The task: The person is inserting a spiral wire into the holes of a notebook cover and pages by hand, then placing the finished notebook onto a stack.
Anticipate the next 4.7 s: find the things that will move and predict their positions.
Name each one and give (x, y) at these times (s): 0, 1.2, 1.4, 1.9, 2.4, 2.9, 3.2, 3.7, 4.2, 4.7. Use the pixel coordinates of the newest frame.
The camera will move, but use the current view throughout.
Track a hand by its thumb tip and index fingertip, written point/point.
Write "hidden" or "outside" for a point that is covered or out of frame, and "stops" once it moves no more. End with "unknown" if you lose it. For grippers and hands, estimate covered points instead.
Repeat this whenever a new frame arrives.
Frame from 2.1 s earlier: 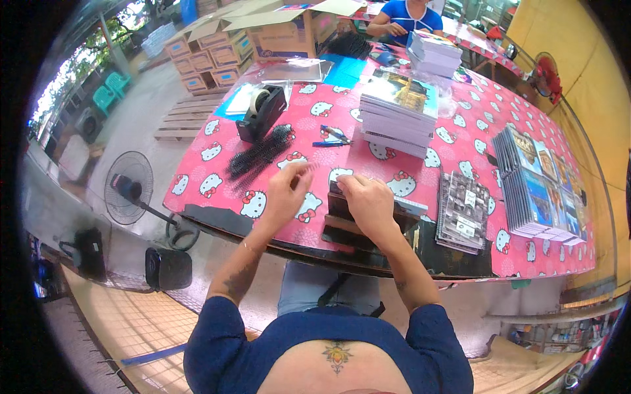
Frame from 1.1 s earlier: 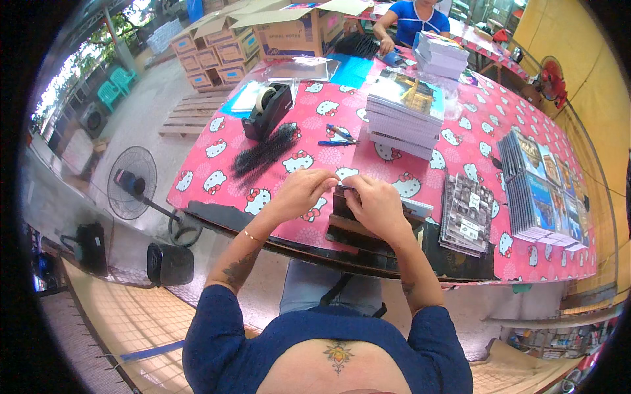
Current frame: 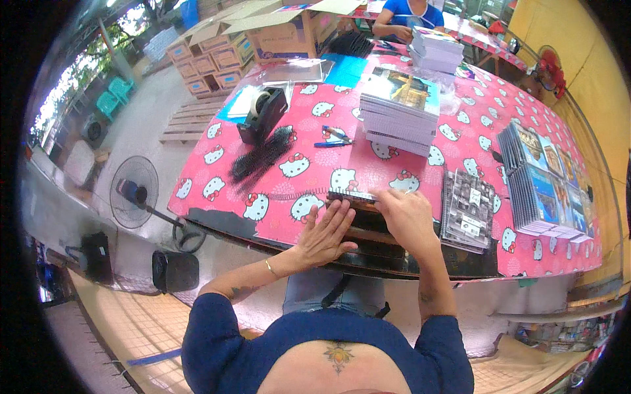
spiral notebook with photo cover: (373, 205) (376, 206) (374, 204) (366, 199) (361, 201) (360, 198) (363, 200) (365, 202) (476, 214) (486, 201)
black spiral wire: (311, 193) (344, 192) (337, 186) (351, 187) (354, 191) (359, 190) (361, 194) (362, 196) hidden hidden
left hand: (354, 248)/(350, 211) (370, 256)/(381, 219) (375, 224)/(379, 185) (378, 235)/(383, 194) (389, 227)/(391, 184) (394, 232)/(400, 193) (394, 209)/(395, 201) (383, 208)/(390, 196) (467, 227)/(481, 212) (393, 110)/(398, 102)
right hand: (380, 203)/(375, 192) (394, 214)/(410, 187) (388, 212)/(405, 191) (392, 214)/(391, 205) (387, 213)/(385, 204) (388, 216)/(387, 206) (405, 213)/(402, 201) (405, 211)/(410, 204) (462, 237)/(498, 213) (516, 191)/(512, 181)

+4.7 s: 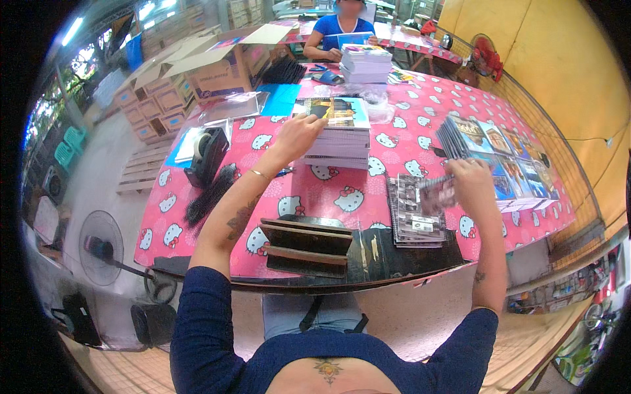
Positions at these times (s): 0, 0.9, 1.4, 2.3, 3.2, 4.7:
spiral notebook with photo cover: (426, 197) (414, 209) stops
spiral notebook with photo cover: (332, 112) (339, 200) (347, 212) (309, 230) (312, 226) (323, 225)
black spiral wire: hidden hidden hidden hidden (216, 200) (250, 215)
left hand: (321, 131)/(325, 123) (302, 207)/(303, 180) (309, 218)/(310, 198) (311, 247)/(323, 217) (236, 191)/(229, 190) (303, 248)/(279, 213)
right hand: (455, 179)/(450, 171) (375, 222)/(378, 206) (383, 229)/(388, 220) (335, 246)/(348, 219) (316, 234)/(331, 196) (295, 218)/(292, 211)

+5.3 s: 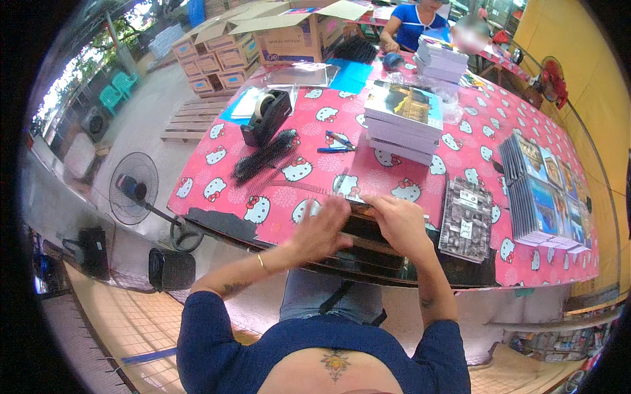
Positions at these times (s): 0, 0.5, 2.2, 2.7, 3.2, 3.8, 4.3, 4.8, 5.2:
spiral notebook with photo cover: (375, 215) (377, 211) (364, 209) (362, 209) (364, 210) (468, 219) stops
spiral notebook with photo cover: (404, 103) (404, 103) (404, 103) (404, 103) (404, 103) (413, 104) (415, 180) (411, 202) (373, 214)
black spiral wire: (314, 189) (318, 189) (362, 200) (365, 202) (365, 203) (444, 214) hidden hidden hidden
left hand: (350, 242)/(344, 202) (361, 248)/(366, 208) (397, 227)/(402, 184) (403, 228)/(407, 195) (398, 222)/(399, 216) (401, 123)/(412, 113) (384, 188)/(399, 169) (367, 196)/(373, 177) (355, 217)/(365, 184)
right hand: (374, 211)/(368, 197) (377, 214)/(375, 188) (391, 225)/(386, 212) (406, 225)/(403, 209) (407, 217)/(415, 211) (482, 235)/(498, 222) (437, 202)/(435, 190) (430, 223)/(435, 215) (391, 228)/(409, 203)

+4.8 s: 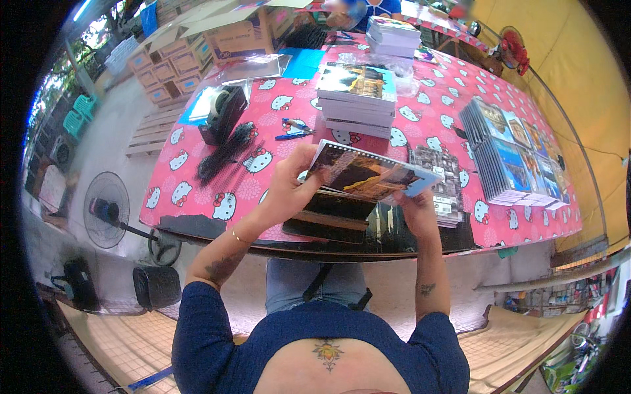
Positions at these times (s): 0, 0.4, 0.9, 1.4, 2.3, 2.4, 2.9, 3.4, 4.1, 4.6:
spiral notebook with photo cover: (371, 174) (334, 193) (327, 191) (327, 191) (327, 191) (328, 190) (333, 194) (341, 191) stops
black spiral wire: hidden hidden (231, 166) (236, 168) (249, 201) (251, 201) (257, 187) (270, 176) (272, 178) (279, 180)
left hand: (323, 174)/(326, 154) (317, 198)/(321, 163) (258, 155)/(255, 148) (264, 159)/(263, 154) (276, 186)/(273, 176) (279, 187)/(277, 177) (284, 179)/(279, 175) (315, 205)/(294, 168) (317, 188)/(297, 148) (326, 187)/(309, 144)
right hand: (394, 194)/(398, 185) (355, 204)/(371, 177) (356, 190)/(358, 157) (338, 190)/(343, 162) (304, 183)/(309, 171) (302, 182)/(306, 172) (300, 185)/(302, 178) (307, 181)/(304, 173) (334, 191)/(326, 177) (330, 193)/(327, 170)

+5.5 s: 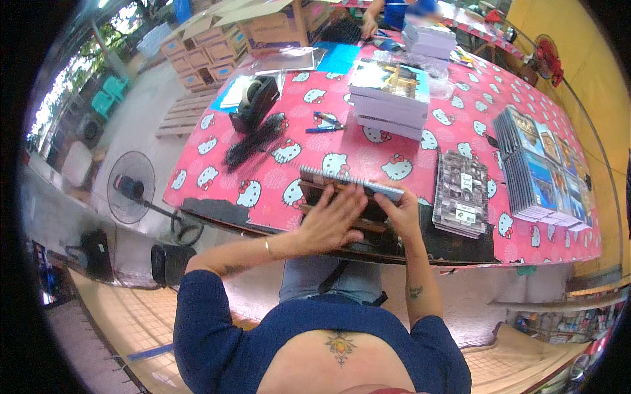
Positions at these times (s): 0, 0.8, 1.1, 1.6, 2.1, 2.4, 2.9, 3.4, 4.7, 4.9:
spiral notebook with photo cover: (352, 188) (343, 186) (342, 184) (344, 186) (353, 183) (470, 172) (468, 192) (462, 194) stops
spiral notebook with photo cover: (390, 80) (390, 80) (390, 80) (390, 80) (390, 80) (390, 80) (399, 73) (380, 155) (372, 197) (368, 190)
black spiral wire: (325, 174) (341, 176) (343, 174) (346, 178) (350, 172) hidden hidden hidden hidden hidden
left hand: (363, 238)/(364, 195) (373, 239)/(379, 198) (382, 223)/(385, 179) (383, 194)/(384, 185) (361, 178)/(368, 163) (419, 143)/(428, 128) (378, 86)/(385, 78) (360, 184)/(374, 171) (292, 154)/(288, 141) (276, 142)/(273, 135)
right hand: (375, 198)/(376, 190) (374, 195)/(370, 186) (375, 198)/(372, 186) (399, 194)/(396, 184) (388, 194)/(405, 172) (480, 199)/(490, 184) (446, 184)/(443, 166) (424, 156)/(414, 145) (388, 204)/(408, 186) (384, 200)/(406, 179)

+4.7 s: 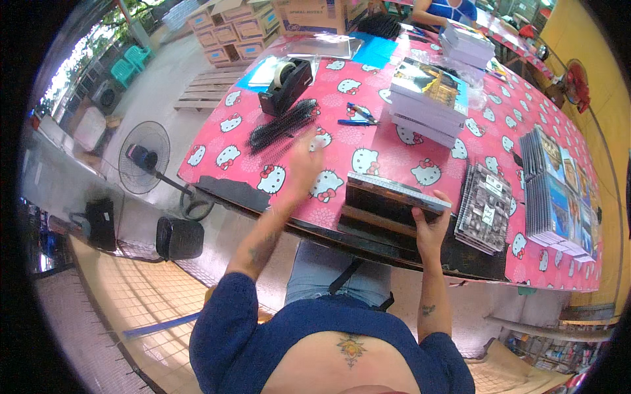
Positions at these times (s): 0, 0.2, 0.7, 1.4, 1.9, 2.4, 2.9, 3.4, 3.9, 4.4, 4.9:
spiral notebook with photo cover: (396, 198) (394, 191) (393, 192) (394, 194) (396, 185) (390, 186) (391, 189) (395, 191) (386, 189) (380, 188) (378, 187)
black spiral wire: hidden (283, 134) (319, 177) (322, 164) (331, 155) (332, 163) (339, 164) (357, 169) (357, 172) (368, 173) (380, 177)
left hand: (319, 144)/(315, 130) (301, 129)/(299, 121) (337, 176)/(339, 167) (348, 170)/(348, 157) (363, 200)/(349, 158) (364, 215)/(363, 173) (372, 238)/(381, 198) (378, 228)/(391, 194) (384, 229)/(395, 192) (394, 228)/(408, 188) (410, 238)/(420, 194)
right hand: (413, 208)/(434, 192) (410, 204)/(434, 186) (358, 174)/(361, 167) (361, 175)/(364, 168) (365, 170)/(366, 166) (391, 187)/(387, 172) (387, 186)/(388, 167) (411, 198)/(426, 176) (408, 201)/(418, 189) (409, 205)/(408, 196) (410, 204)/(410, 195)

